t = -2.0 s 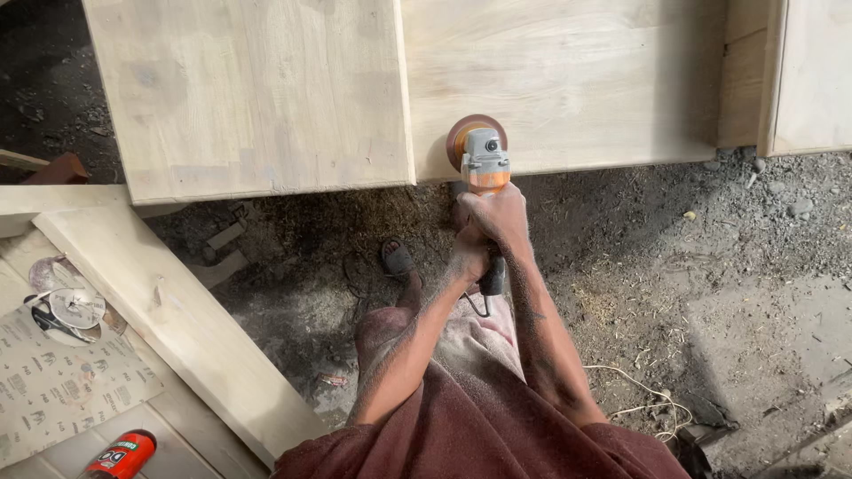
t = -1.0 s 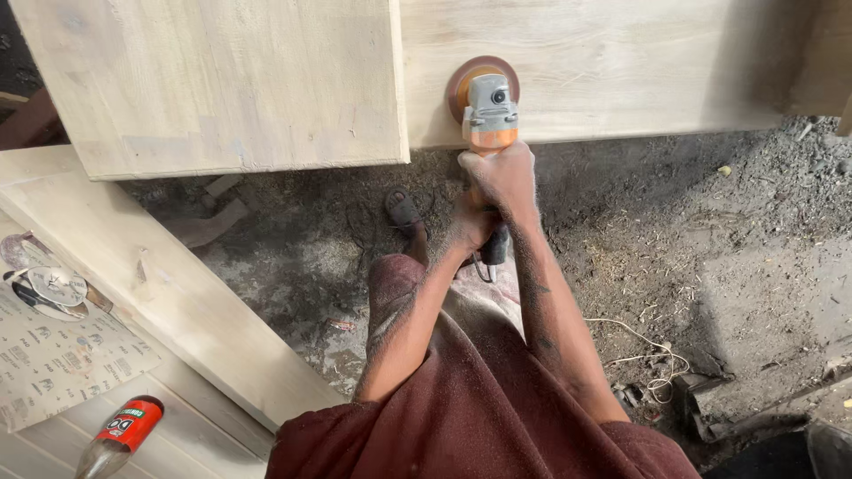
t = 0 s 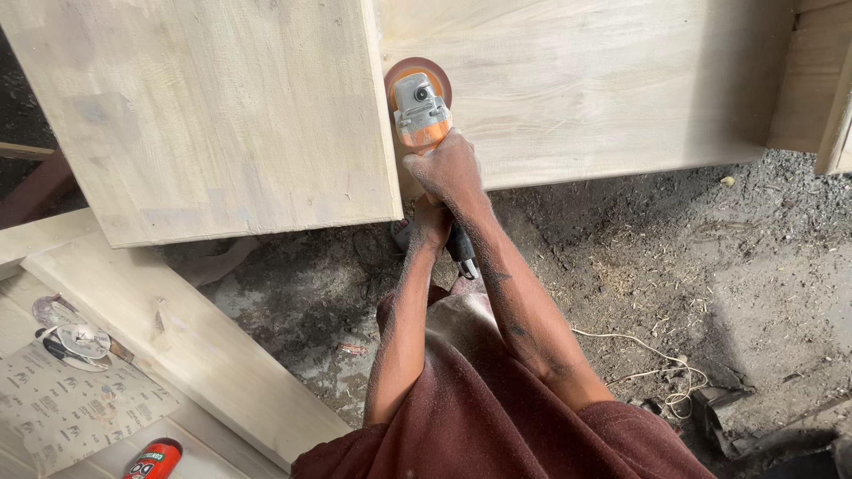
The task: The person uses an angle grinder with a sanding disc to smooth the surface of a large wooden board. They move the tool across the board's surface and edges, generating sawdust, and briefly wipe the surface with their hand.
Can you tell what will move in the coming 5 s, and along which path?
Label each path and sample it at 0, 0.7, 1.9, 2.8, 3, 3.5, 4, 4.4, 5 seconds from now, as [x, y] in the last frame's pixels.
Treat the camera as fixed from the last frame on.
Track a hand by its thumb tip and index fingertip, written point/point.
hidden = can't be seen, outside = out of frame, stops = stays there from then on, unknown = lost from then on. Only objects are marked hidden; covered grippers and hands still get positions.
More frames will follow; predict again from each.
orange and grey angle grinder with sanding disc: [427, 134] [424, 65] [423, 66] [418, 85] [411, 49] [423, 31] [494, 142] [432, 79] [678, 65]
left hand: [460, 200]/[454, 194] [470, 136]/[464, 134] [464, 141]/[460, 141] [450, 151]/[448, 159] [444, 124]/[448, 133] [457, 111]/[460, 112] [510, 215]/[500, 202] [463, 151]/[463, 150] [668, 154]/[643, 149]
right hand: [413, 161]/[426, 152] [413, 96]/[427, 85] [411, 96]/[424, 92] [410, 113]/[421, 110] [403, 83]/[414, 81] [414, 60]/[432, 51] [469, 160]/[482, 158] [421, 105]/[433, 104] [631, 78]/[647, 66]

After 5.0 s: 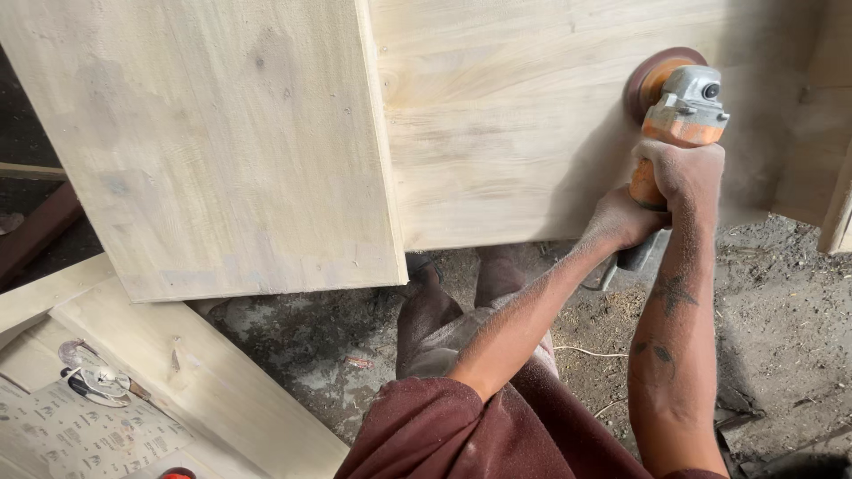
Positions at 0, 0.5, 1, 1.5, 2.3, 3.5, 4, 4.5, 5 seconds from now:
orange and grey angle grinder with sanding disc: [679, 136] [486, 147] [746, 117] [463, 82] [649, 60] outside outside outside outside
left hand: [669, 219]/[645, 208] [558, 181]/[540, 179] [729, 210]/[698, 198] [500, 158]/[503, 172] [680, 160]/[660, 160] [595, 97]/[577, 96] [722, 76]/[689, 82] [602, 39]/[581, 49] [653, 1]/[625, 19]
right hand: [632, 150]/[649, 136] [482, 170]/[504, 157] [702, 128]/[717, 120] [456, 123]/[470, 123] [626, 74]/[640, 70] [550, 17]/[559, 19] outside outside outside

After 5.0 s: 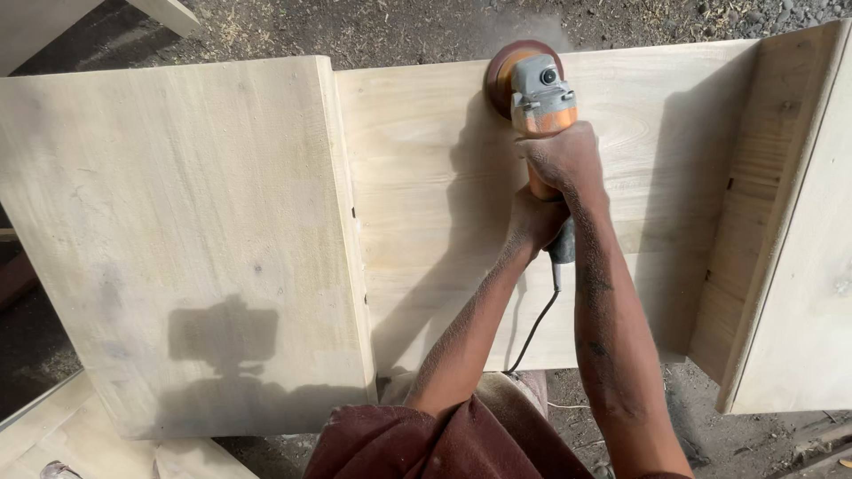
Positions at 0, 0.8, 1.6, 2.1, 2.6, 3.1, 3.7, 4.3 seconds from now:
orange and grey angle grinder with sanding disc: [549, 122] [458, 112] [464, 107] [655, 101] [691, 102] [687, 204] [691, 123] [680, 193]
left hand: [584, 200]/[565, 198] [528, 181]/[518, 180] [526, 172]/[515, 175] [680, 176]/[656, 175] [703, 175]/[676, 172] [679, 272]/[656, 255] [675, 199]/[655, 194] [671, 266]/[648, 252]
right hand: [523, 150]/[537, 142] [447, 143]/[464, 135] [453, 137]/[471, 130] [634, 129]/[648, 124] [665, 126]/[679, 122] [658, 214]/[670, 208] [663, 138]/[678, 131] [651, 208]/[665, 201]

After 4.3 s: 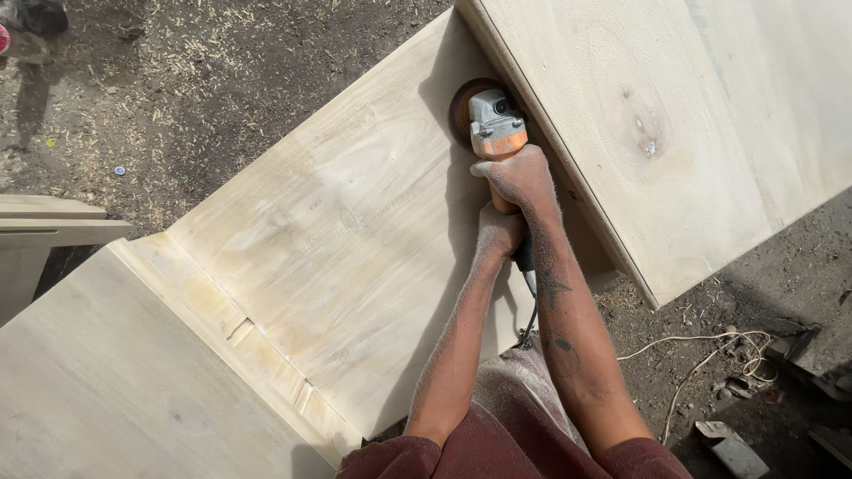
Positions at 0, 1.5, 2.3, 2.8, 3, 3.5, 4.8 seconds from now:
orange and grey angle grinder with sanding disc: [502, 145] [608, 314] [690, 414] [694, 403] [689, 401] [692, 395] [430, 401]
left hand: [538, 206]/[524, 203] [635, 371]/[614, 351] [592, 251]/[575, 224] [455, 345]/[438, 324] [408, 359]/[373, 365] [450, 339]/[423, 326] [486, 428]/[469, 411]
right hand: [477, 174]/[495, 159] [589, 338]/[599, 324] [666, 425]/[670, 410] [674, 414]/[675, 395] [668, 411]/[671, 390] [669, 405]/[673, 380] [411, 446]/[419, 417]

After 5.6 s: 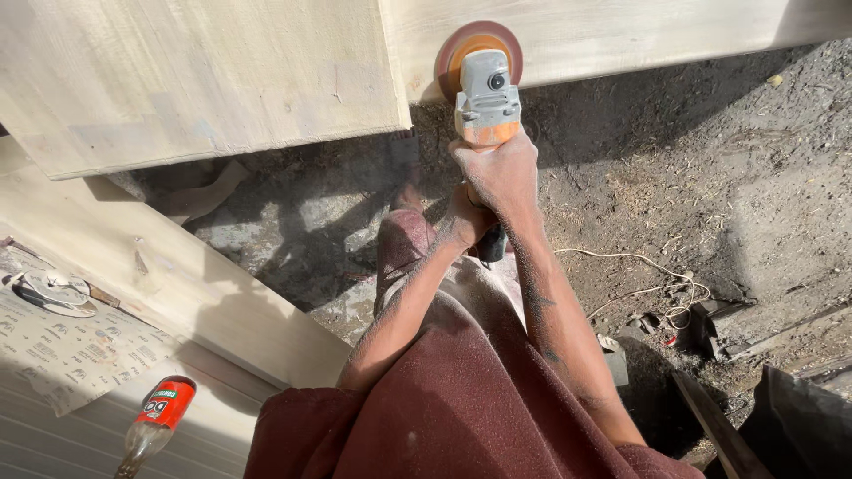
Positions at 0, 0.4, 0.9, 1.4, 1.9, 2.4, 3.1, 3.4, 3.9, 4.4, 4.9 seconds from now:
orange and grey angle grinder with sanding disc: [490, 133] [456, 139] [442, 133] [426, 72] [447, 144] [651, 112] [751, 81] [772, 62] outside [788, 71] outside
left hand: [509, 209]/[503, 191] [481, 210]/[476, 195] [464, 203]/[454, 182] [458, 163]/[448, 138] [466, 193]/[463, 177] [632, 183]/[626, 162] [720, 168]/[705, 155] [742, 155]/[731, 140] [737, 95]/[725, 84] [751, 167]/[735, 147] outside
right hand: [460, 146]/[484, 128] [432, 157]/[460, 135] [418, 151]/[451, 131] [410, 95]/[442, 81] [435, 153]/[468, 137] [624, 121]/[641, 116] [763, 91]/[777, 79] [778, 69]/[784, 81] outside [794, 63]/[801, 59] outside

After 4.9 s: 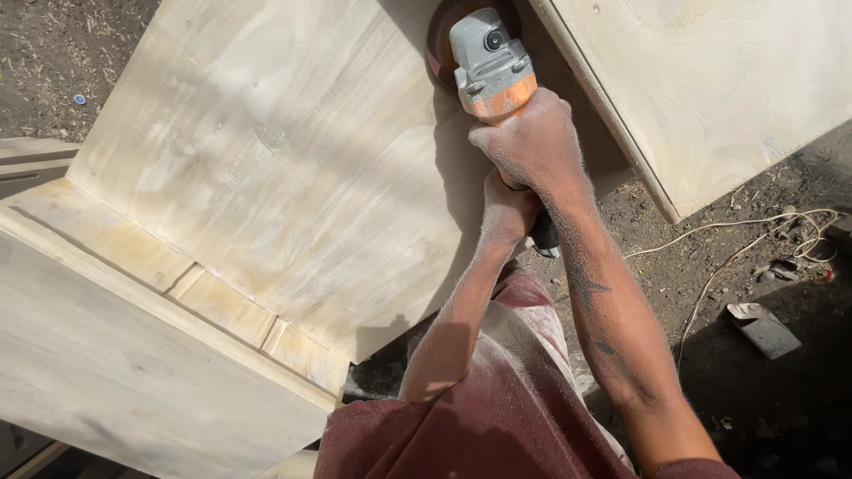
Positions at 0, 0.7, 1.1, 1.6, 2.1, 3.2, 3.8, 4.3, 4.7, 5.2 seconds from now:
orange and grey angle grinder with sanding disc: [503, 100] [546, 144] [510, 97] [552, 151] [515, 116] [532, 127] [436, 173] [521, 124] [502, 135] [492, 138]
left hand: [553, 180]/[537, 162] [589, 214]/[570, 191] [563, 180]/[548, 164] [595, 223]/[575, 201] [559, 190]/[549, 179] [571, 203]/[558, 191] [504, 221]/[495, 212] [562, 192]/[552, 181] [546, 194]/[538, 186] [544, 192]/[537, 184]
right hand: [483, 137]/[500, 124] [514, 164]/[534, 151] [487, 129]/[501, 118] [522, 175]/[540, 164] [497, 150]/[513, 138] [508, 167]/[523, 152] [441, 209]/[463, 180] [501, 165]/[521, 151] [494, 172]/[507, 155] [492, 173]/[511, 151]

